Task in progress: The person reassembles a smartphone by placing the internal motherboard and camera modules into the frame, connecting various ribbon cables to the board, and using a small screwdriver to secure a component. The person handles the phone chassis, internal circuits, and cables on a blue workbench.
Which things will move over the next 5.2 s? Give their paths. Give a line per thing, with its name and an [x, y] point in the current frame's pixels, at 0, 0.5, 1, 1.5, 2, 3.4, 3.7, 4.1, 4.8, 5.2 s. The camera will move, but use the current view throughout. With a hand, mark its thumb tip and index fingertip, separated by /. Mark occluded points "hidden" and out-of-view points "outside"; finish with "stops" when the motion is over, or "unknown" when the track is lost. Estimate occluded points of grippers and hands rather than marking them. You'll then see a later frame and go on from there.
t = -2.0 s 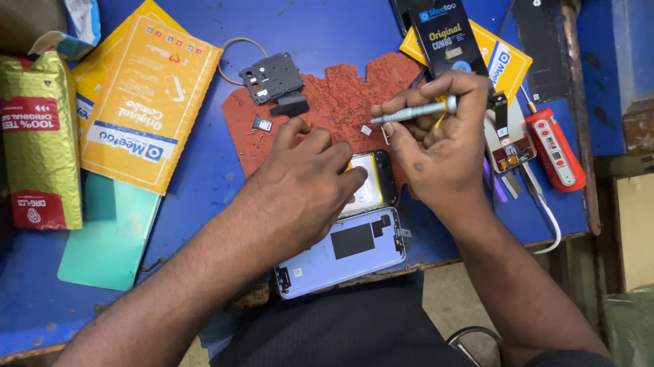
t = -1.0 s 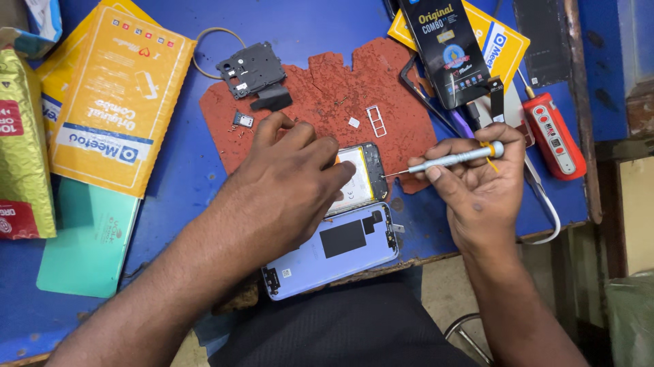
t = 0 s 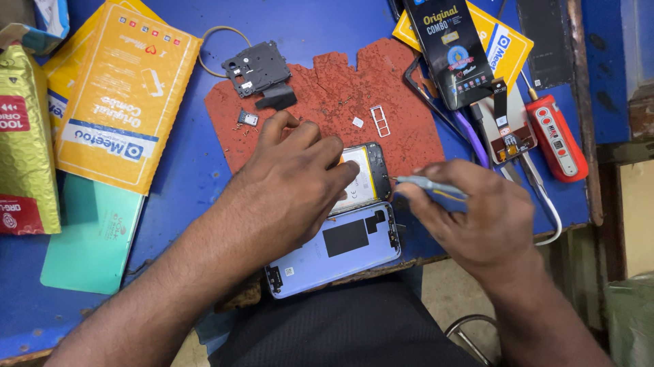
small silver screwdriver: [429, 186] [428, 167] [421, 175] [425, 183] [443, 76] [449, 163] [444, 166] [443, 166] [444, 166] [426, 164]
left hand: [341, 193]/[343, 178] [338, 193]/[344, 178] [336, 191]/[342, 178] [338, 189]/[342, 178] [336, 190]/[338, 181] [335, 192]/[341, 175] [335, 191]/[341, 176] [359, 192]/[377, 162] [356, 193]/[370, 166] [350, 191]/[356, 172]
right hand: [403, 187]/[443, 168] [399, 174]/[439, 143] [403, 188]/[430, 156] [406, 188]/[424, 171] [412, 83]/[465, 49] [422, 167]/[479, 154] [416, 168]/[470, 151] [414, 168]/[470, 151] [415, 167]/[470, 150] [407, 174]/[435, 151]

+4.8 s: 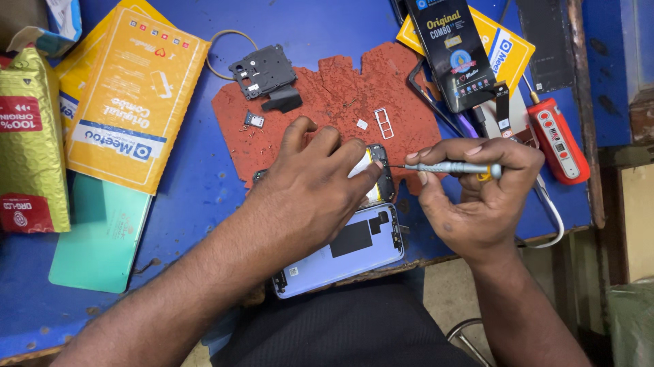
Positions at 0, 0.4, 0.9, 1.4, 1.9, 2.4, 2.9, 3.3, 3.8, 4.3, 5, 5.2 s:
small silver screwdriver: [450, 168] [431, 167] [428, 167] [422, 167] [457, 103] [421, 80] [446, 132] [441, 146] [430, 158] [434, 168] [426, 164] [427, 168]
left hand: [362, 195]/[376, 168] [356, 193]/[361, 174] [342, 182]/[343, 174] [341, 181]/[342, 171] [346, 185]/[344, 173] [346, 189]/[344, 171] [358, 169]/[354, 147] [357, 169]/[347, 157] [356, 172]/[350, 160] [351, 196]/[350, 158] stops
right hand: [421, 170]/[475, 153] [412, 176]/[440, 154] [409, 175]/[429, 152] [399, 169]/[422, 148] [423, 113]/[466, 75] [401, 88]/[446, 58] [419, 142]/[482, 106] [415, 150]/[475, 128] [403, 167]/[460, 135] [411, 172]/[452, 149] [395, 169]/[437, 137] [400, 170]/[436, 143]

